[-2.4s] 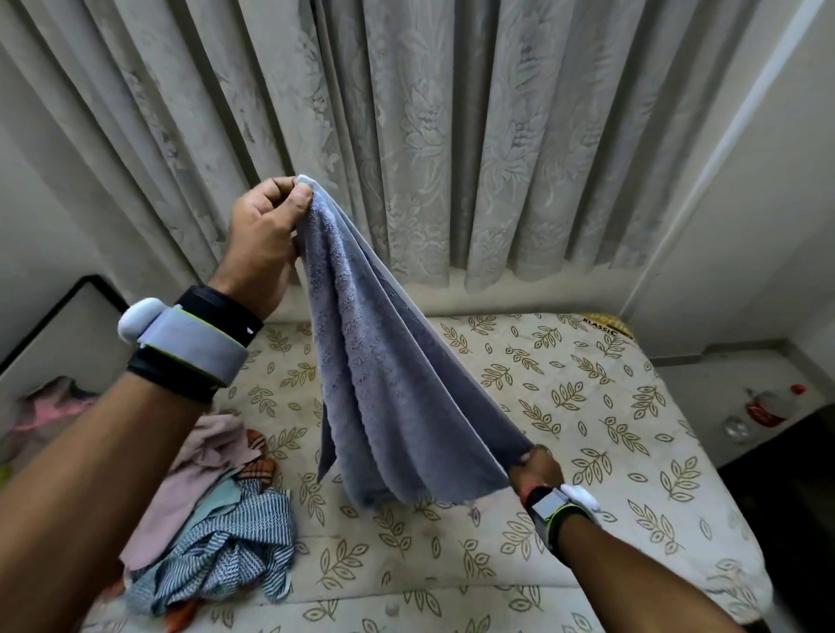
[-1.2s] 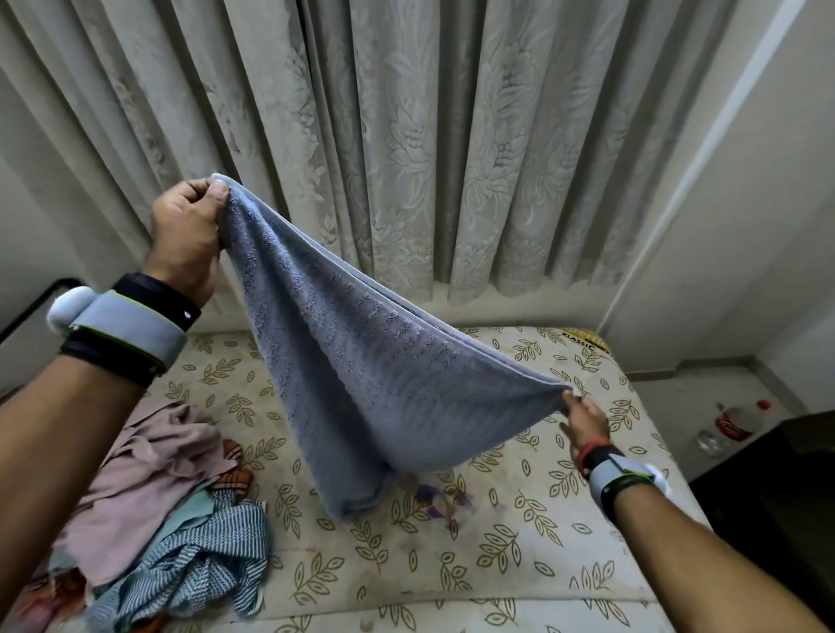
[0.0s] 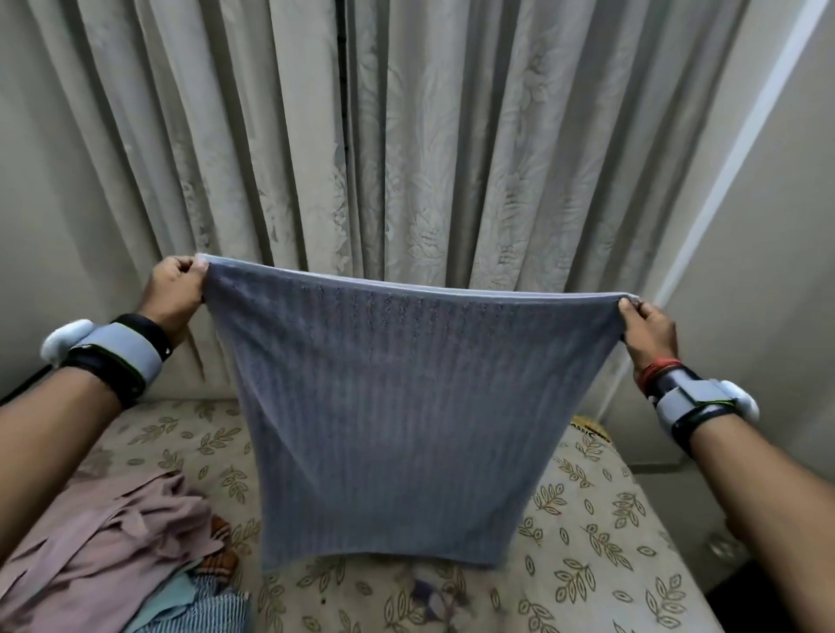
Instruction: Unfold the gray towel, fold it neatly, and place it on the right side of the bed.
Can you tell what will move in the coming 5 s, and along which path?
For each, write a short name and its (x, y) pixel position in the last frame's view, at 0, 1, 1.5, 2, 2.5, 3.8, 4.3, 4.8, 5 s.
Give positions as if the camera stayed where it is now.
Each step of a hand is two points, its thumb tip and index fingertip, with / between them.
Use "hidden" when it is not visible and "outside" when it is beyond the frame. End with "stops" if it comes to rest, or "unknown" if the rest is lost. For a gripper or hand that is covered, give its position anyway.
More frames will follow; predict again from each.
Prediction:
gray-blue ribbed towel: (398, 418) (401, 496) (403, 495) (401, 548) (404, 553) (399, 561) (399, 559) (404, 546) (412, 532)
left hand: (201, 257)/(214, 271) (287, 287)/(281, 292) (287, 353)/(290, 359) (388, 409)/(387, 410) (402, 426)/(403, 427) (390, 437)/(398, 429) (381, 419)/(394, 417) (380, 452)/(394, 435) (369, 460)/(377, 445)
right hand: (614, 300)/(607, 304) (512, 316)/(504, 317) (512, 368)/(509, 377) (414, 412)/(414, 418) (410, 422)/(412, 417) (394, 442)/(392, 426) (397, 443)/(393, 429) (430, 413)/(420, 400) (450, 397)/(441, 387)

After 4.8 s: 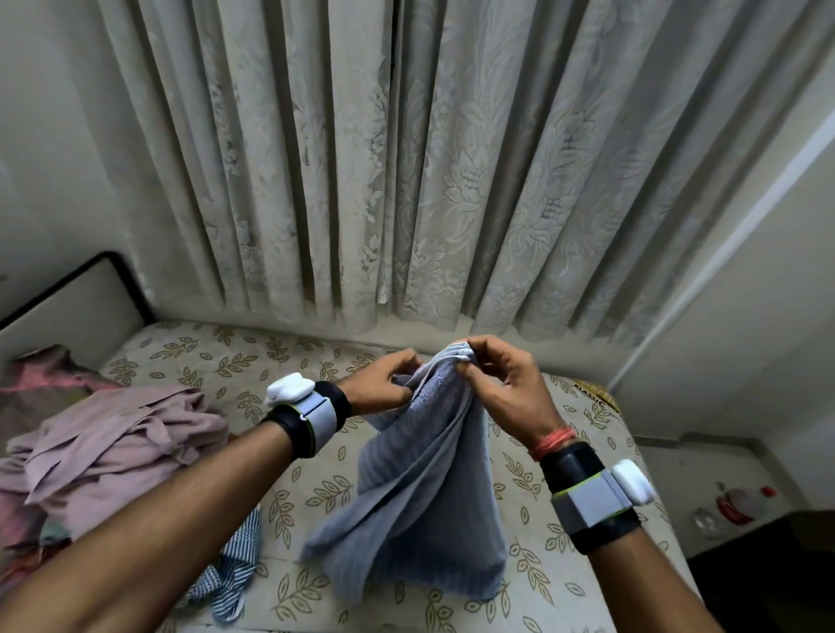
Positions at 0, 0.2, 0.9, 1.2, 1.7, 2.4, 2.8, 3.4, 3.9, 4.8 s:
gray-blue ribbed towel: (424, 489) (433, 477) (438, 466) (438, 471) (438, 471) (446, 469) (447, 474) (447, 465) (453, 475) (448, 475)
left hand: (406, 397)/(420, 382) (392, 403)/(402, 389) (380, 408)/(364, 406) (383, 416)/(388, 385) (386, 381)/(375, 379) (344, 379)/(336, 373) (334, 403)/(339, 410) (358, 368)/(353, 377) (353, 406)/(347, 413) (386, 410)/(371, 413)
right hand: (465, 364)/(456, 350) (488, 351)/(481, 338) (492, 355)/(487, 341) (489, 357)/(483, 344) (498, 364)/(492, 353) (524, 367)/(521, 353) (508, 365)/(503, 352) (511, 360)/(508, 347) (507, 366)/(502, 352) (499, 363)/(494, 348)

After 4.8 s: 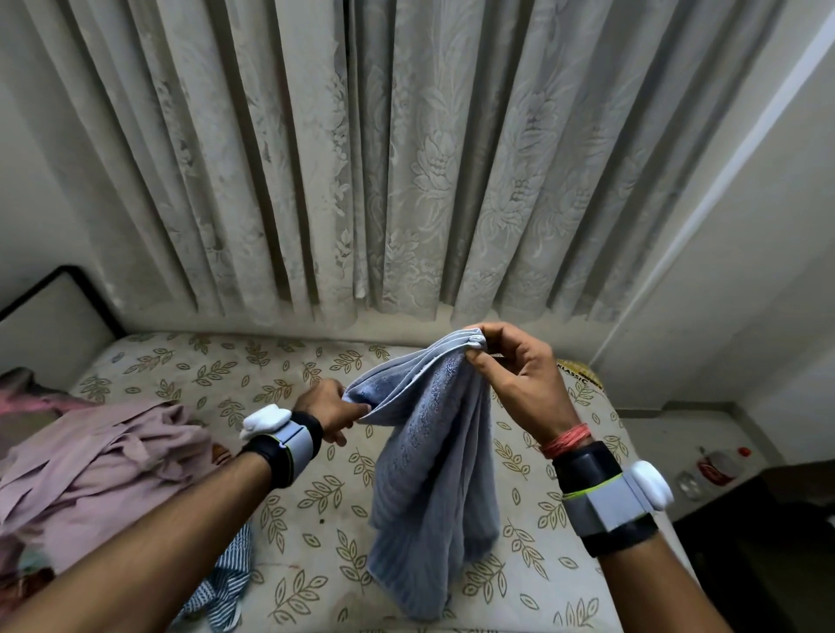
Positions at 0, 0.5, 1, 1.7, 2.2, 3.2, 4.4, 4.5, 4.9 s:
gray-blue ribbed towel: (431, 467) (434, 475) (423, 451) (414, 318) (415, 365) (426, 271) (400, 505) stops
left hand: (366, 407)/(351, 412) (340, 428)/(346, 434) (303, 323)/(308, 341) (308, 180)/(319, 197) (292, 213)/(283, 232) (345, 214)/(348, 222) (312, 616)/(312, 625) (314, 614)/(311, 623) (356, 524)/(356, 533)
right hand: (472, 352)/(465, 337) (477, 360)/(469, 345) (508, 343)/(507, 326) (550, 238)/(551, 229) (541, 250)/(537, 243) (536, 232)/(535, 223) outside/(482, 626) (490, 625)/(478, 620) (464, 539)/(462, 538)

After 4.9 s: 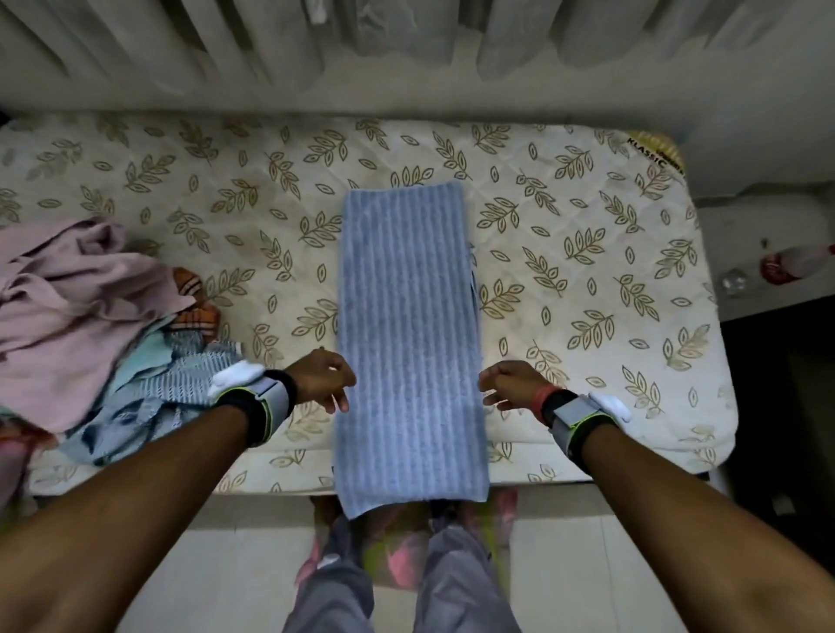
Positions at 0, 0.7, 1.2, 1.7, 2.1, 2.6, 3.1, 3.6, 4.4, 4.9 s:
gray-blue ribbed towel: (410, 342) (409, 303) (412, 300) (413, 300) (416, 299) (413, 310) (415, 307) stops
left hand: (349, 379)/(350, 388) (410, 264)/(393, 269) (396, 237)/(391, 234) (407, 213)/(405, 211) (445, 211)/(438, 222) (418, 229)/(420, 230) (419, 224)/(432, 226) (429, 221)/(436, 224) stops
right hand: (484, 385)/(482, 383) (442, 232)/(452, 220) (434, 233)/(428, 226) (454, 227)/(467, 227) (448, 229)/(458, 226) (450, 241)/(469, 226) (442, 228)/(439, 229) (429, 222)/(431, 228) (478, 216)/(479, 216) (454, 209)/(463, 211)

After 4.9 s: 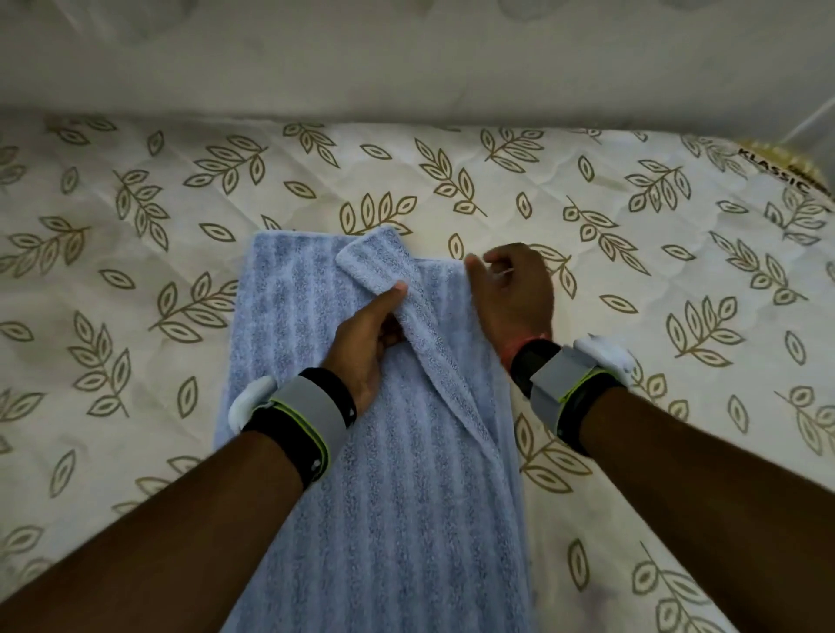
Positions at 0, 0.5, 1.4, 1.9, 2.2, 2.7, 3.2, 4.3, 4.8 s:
gray-blue ribbed towel: (378, 457) (381, 466) (374, 471) (362, 530) (363, 556) (367, 563) (366, 538) (365, 592) (368, 594)
left hand: (407, 291)/(422, 298) (443, 350)/(419, 363) (508, 495)/(469, 515) outside outside outside outside outside outside
right hand: (459, 264)/(475, 267) (480, 300)/(479, 317) (497, 332)/(501, 366) (451, 455)/(462, 455) (462, 562)/(477, 551) outside/(483, 630) outside outside outside

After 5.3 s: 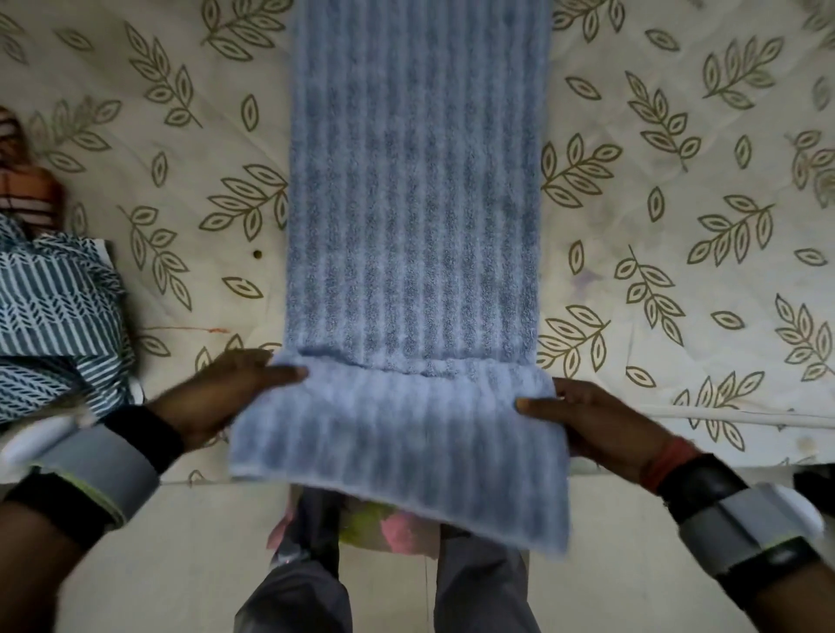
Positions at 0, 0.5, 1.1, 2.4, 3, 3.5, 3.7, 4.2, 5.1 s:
gray-blue ribbed towel: (412, 268) (411, 159) (412, 232) (412, 333) (412, 315) (418, 291) stops
left hand: (318, 377)/(308, 388) (305, 266)/(295, 260) (324, 372)/(321, 341) (327, 359)/(326, 342) (291, 265)/(306, 276) (319, 159)/(320, 158) (316, 156)/(314, 157) (404, 270)/(410, 229) (338, 216)/(334, 152)
right hand: (520, 408)/(501, 403) (506, 260)/(523, 258) (504, 353)/(508, 355) (499, 372)/(515, 358) (526, 282)/(495, 283) (511, 173)/(508, 175) (514, 171)/(514, 174) (424, 255)/(423, 212) (483, 215)/(491, 157)

